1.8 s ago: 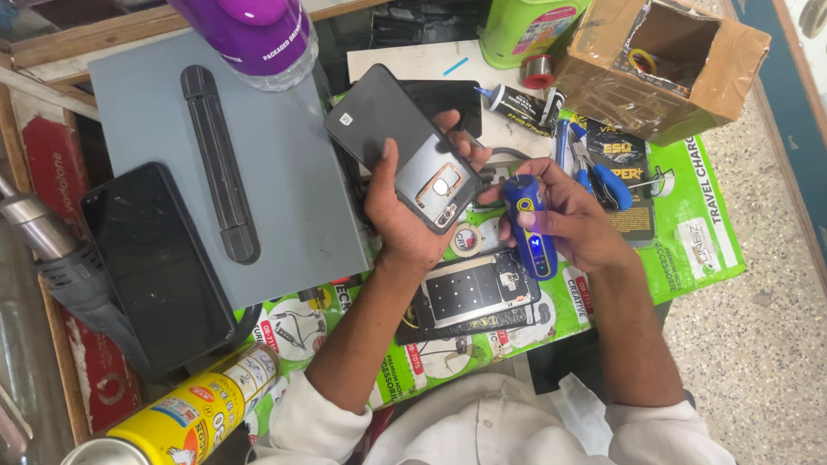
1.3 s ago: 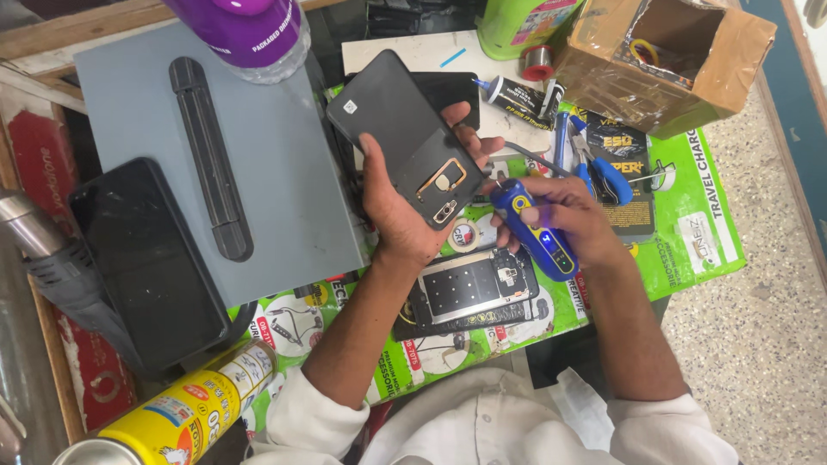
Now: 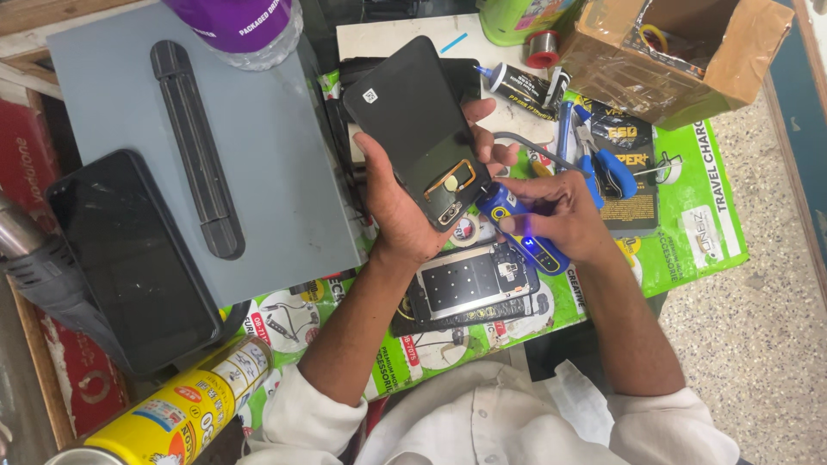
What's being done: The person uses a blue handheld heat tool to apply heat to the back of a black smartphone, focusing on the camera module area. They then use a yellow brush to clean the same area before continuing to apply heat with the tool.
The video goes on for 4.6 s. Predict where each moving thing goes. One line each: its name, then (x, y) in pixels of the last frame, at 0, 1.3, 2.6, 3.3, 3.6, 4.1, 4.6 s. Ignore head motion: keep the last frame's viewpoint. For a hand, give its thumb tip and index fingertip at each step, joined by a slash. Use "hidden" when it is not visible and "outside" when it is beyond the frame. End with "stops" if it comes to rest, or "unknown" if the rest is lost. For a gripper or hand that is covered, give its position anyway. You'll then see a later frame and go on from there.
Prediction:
blue handheld electric tool: (523, 230) (523, 226) (526, 225) (520, 229) (515, 230) (518, 227) (498, 226)
left hand: (348, 136)/(471, 101) (357, 139)/(488, 119) (346, 130)/(479, 112) (347, 130)/(474, 112) (344, 132)/(472, 113) (344, 133)/(471, 119) (342, 135)/(462, 115)
right hand: (510, 224)/(495, 185) (504, 224)/(493, 183) (508, 223)/(496, 182) (505, 228)/(493, 184) (503, 231)/(490, 188) (502, 231)/(493, 183) (490, 240)/(475, 195)

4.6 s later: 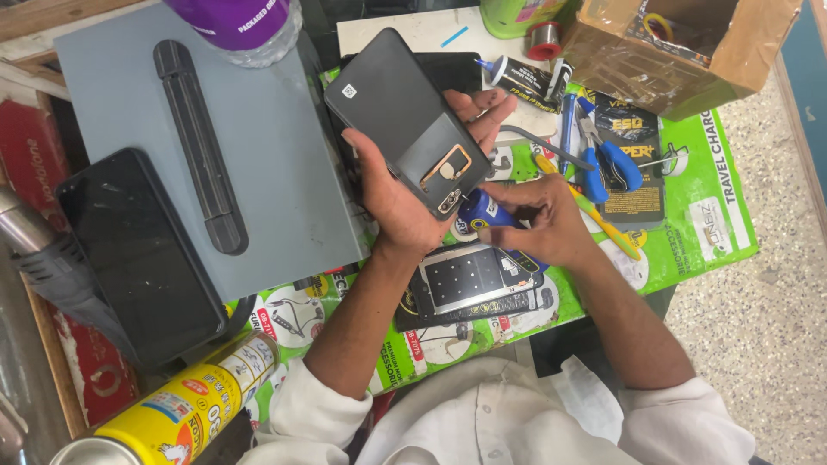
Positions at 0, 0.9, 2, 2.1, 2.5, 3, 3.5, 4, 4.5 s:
black phone back panel: (408, 123) (404, 129) (410, 139) (412, 138) (413, 138) (408, 143) (418, 143) (427, 145) (458, 146)
blue handheld electric tool: (498, 222) (531, 192) (529, 226) stops
yellow toothbrush: (588, 208) (588, 208) (588, 208) (551, 239) (548, 280) (481, 292) (465, 329) (569, 260) (539, 265)
left hand: (340, 132)/(459, 111) (334, 135)/(451, 117) (333, 133)/(457, 126) (336, 133)/(465, 127) (344, 135)/(462, 129) (331, 140)/(460, 140) (337, 139)/(471, 143) (354, 141)/(479, 158) (399, 153)/(504, 111)
right hand: (489, 236)/(475, 191) (511, 203)/(513, 156) (587, 247)/(596, 220) (586, 249)/(590, 226) (593, 273)/(572, 262) (547, 284)/(545, 262) (531, 285)/(529, 265) (577, 268)/(568, 249) (556, 259)/(549, 239)

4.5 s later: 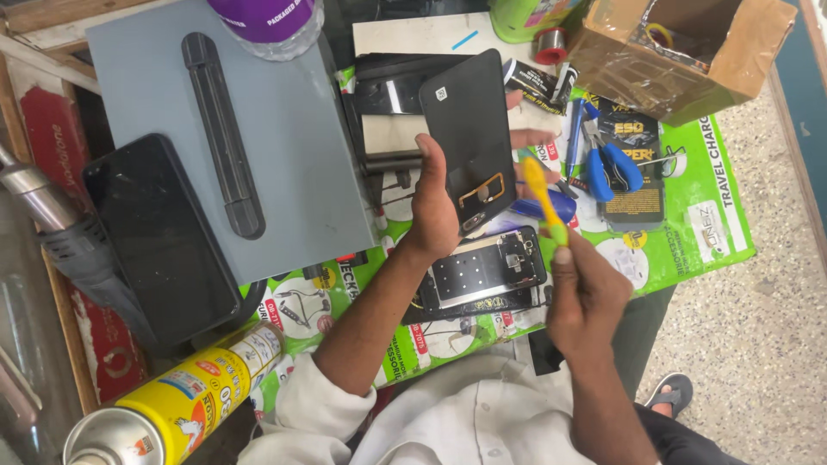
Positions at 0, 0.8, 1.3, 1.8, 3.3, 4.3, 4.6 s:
black phone back panel: (470, 139) (484, 149) (497, 163) (521, 204) (463, 169) (537, 130) (515, 130)
yellow toothbrush: (552, 218) (539, 209) (617, 154) (716, 129) (624, 154) (598, 162) (598, 162)
left hand: (415, 143)/(515, 108) (504, 159)/(530, 128) (510, 176)/(534, 137) (512, 206)/(561, 195) (456, 164)/(476, 87) (508, 164)/(509, 175) (492, 154)/(498, 155)
right hand: (562, 252)/(555, 234) (569, 229)/(570, 212) (624, 173)/(617, 161) (644, 162)/(639, 165) (620, 177)/(622, 198) (570, 161)/(563, 164) (537, 189)/(546, 168)

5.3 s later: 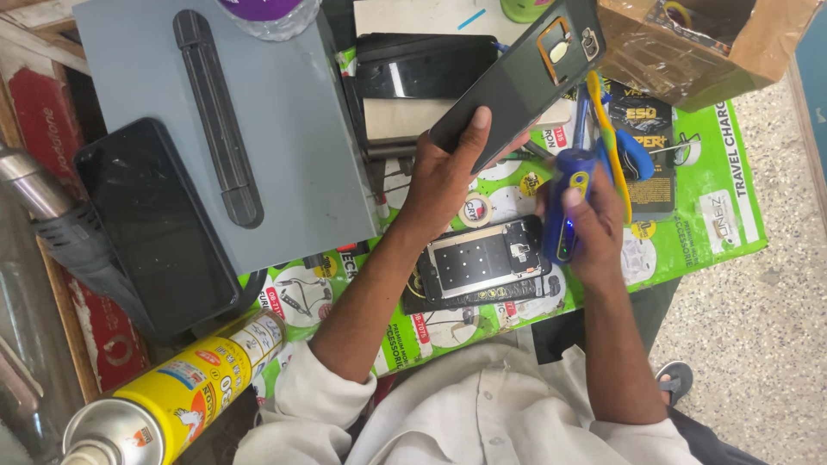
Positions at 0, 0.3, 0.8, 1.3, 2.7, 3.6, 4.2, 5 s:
black phone back panel: (519, 80) (517, 81) (534, 82) (536, 77) (536, 86) (535, 92) (537, 105) (530, 102)
blue handheld electric tool: (567, 207) (506, 221) (506, 213) (512, 208) stops
left hand: (483, 114)/(513, 105) (468, 107)/(515, 93) (490, 122)/(512, 113) (492, 125)/(510, 94) (492, 118)/(513, 111) (497, 114)/(513, 124) (502, 119)/(507, 125) (497, 117)/(504, 135)
right hand: (562, 197)/(559, 161) (517, 221)/(483, 200) (510, 210)/(483, 204) (515, 205)/(486, 197) (513, 201)/(487, 192) (518, 198)/(491, 189) (522, 195)/(496, 188) (512, 201)/(491, 189)

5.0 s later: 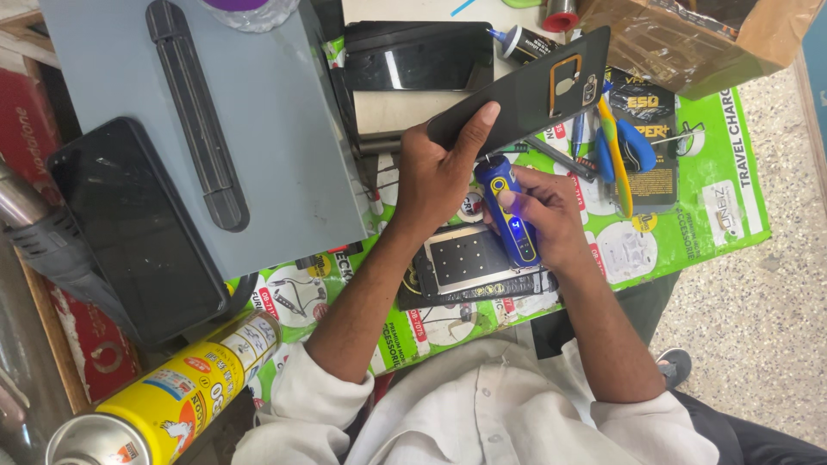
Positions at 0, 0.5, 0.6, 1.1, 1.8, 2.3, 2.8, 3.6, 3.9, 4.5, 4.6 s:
black phone back panel: (523, 96) (523, 94) (523, 94) (522, 90) (519, 91) (507, 80) (516, 87) (531, 102) (527, 102) (525, 109) (525, 108)
blue handheld electric tool: (508, 212) (505, 211) (509, 210) (502, 211) (506, 208) (537, 202) (509, 215) (512, 210) (514, 210) (507, 214) (507, 212)
left hand: (490, 112)/(497, 130) (490, 108)/(494, 131) (488, 109)/(492, 135) (483, 101)/(499, 108) (483, 105)/(498, 120) (486, 161)/(479, 72) (482, 124)/(493, 114) (497, 137)/(501, 100) (494, 134)/(497, 102) (496, 125)/(493, 111) (496, 125)/(494, 109)
right hand: (507, 198)/(484, 186) (506, 200)/(485, 186) (506, 197)/(485, 186) (501, 198)/(481, 187) (504, 193)/(485, 183) (545, 193)/(518, 166) (510, 208)/(491, 177) (512, 197)/(493, 184) (514, 198)/(494, 187) (504, 199)/(489, 188) (501, 202)/(488, 189)

